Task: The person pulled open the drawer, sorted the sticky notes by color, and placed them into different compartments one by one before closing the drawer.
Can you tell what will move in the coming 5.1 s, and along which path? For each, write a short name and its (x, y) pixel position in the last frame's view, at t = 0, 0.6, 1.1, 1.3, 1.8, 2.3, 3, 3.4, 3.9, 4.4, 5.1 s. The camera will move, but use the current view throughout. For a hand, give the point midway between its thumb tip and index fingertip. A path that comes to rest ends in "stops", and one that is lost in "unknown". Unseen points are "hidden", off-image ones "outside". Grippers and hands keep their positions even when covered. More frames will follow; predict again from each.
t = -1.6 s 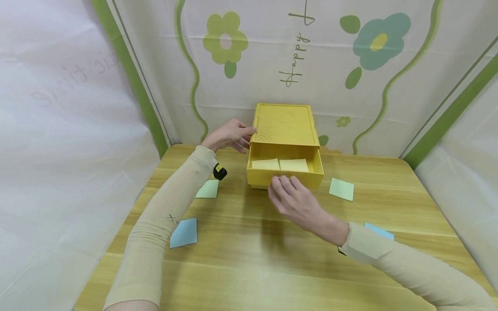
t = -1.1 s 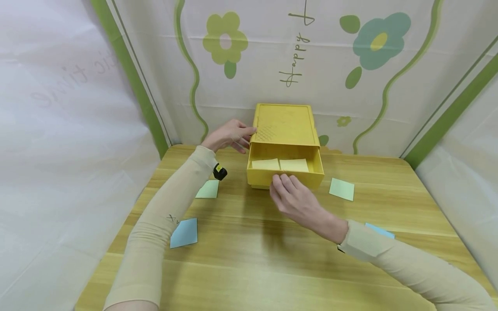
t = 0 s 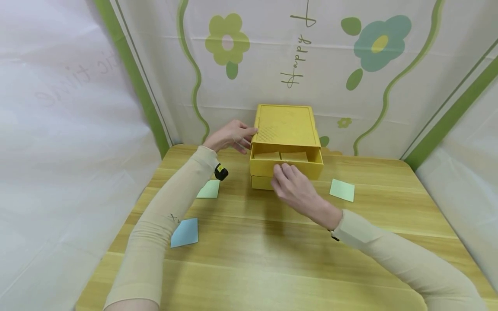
yellow plastic drawer: (286, 165) (286, 159) (286, 156) stops
right hand: (282, 177) (279, 168) (279, 163) (279, 164) (279, 160) (277, 159) (276, 176) (276, 176) (277, 175) (279, 176) (280, 181)

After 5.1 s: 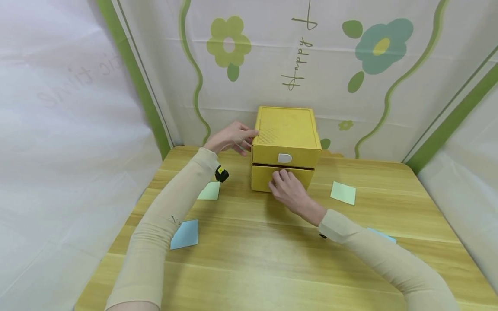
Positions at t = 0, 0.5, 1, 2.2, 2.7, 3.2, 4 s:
yellow plastic drawer: (282, 176) (283, 179) (283, 181) (283, 187) stops
right hand: (280, 183) (279, 190) (280, 199) (278, 209) (280, 203) (304, 183) (332, 165)

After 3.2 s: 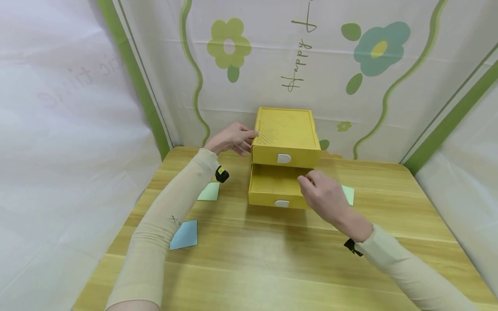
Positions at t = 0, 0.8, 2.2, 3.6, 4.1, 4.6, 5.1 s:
right hand: (304, 183) (331, 166) (343, 184) (343, 188) (344, 188) (344, 187) (348, 185)

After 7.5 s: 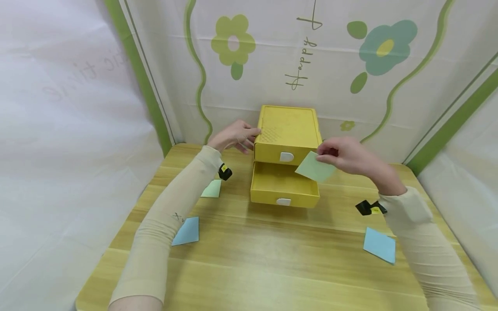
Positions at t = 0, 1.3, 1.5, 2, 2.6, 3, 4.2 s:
light green sticky note: (315, 168) (298, 185) stops
left hand: (261, 135) (260, 134) (261, 134) (261, 135) (261, 135) (261, 135) (249, 141)
right hand: (319, 160) (294, 183) (296, 181) (297, 182) (299, 179) (299, 172) (321, 135)

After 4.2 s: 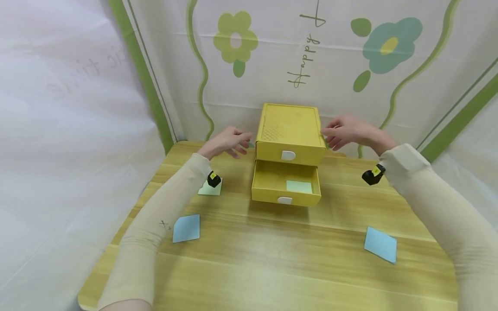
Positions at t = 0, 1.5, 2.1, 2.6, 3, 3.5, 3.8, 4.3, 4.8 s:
light green sticky note: (210, 187) (210, 187) (212, 186) (212, 185) (212, 186) (214, 187) (219, 184) (226, 175) (234, 166)
left hand: (251, 139) (214, 177) (214, 179) (214, 180) (214, 181) (215, 178) (220, 175) (226, 166) (234, 156)

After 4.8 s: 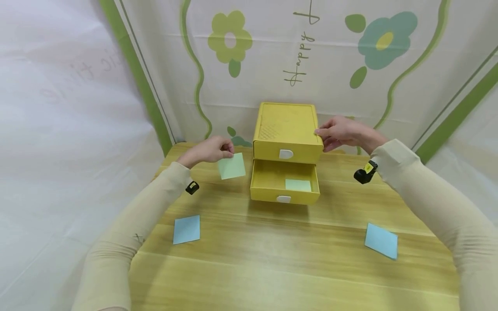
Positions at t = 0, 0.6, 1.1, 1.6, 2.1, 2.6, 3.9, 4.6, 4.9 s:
light green sticky note: (231, 166) (243, 162) (264, 167) (273, 173) (271, 180) (271, 183) stops
left hand: (231, 156) (245, 152) (266, 156) (278, 163) (276, 172) (275, 177) (280, 173) (291, 193) (292, 201)

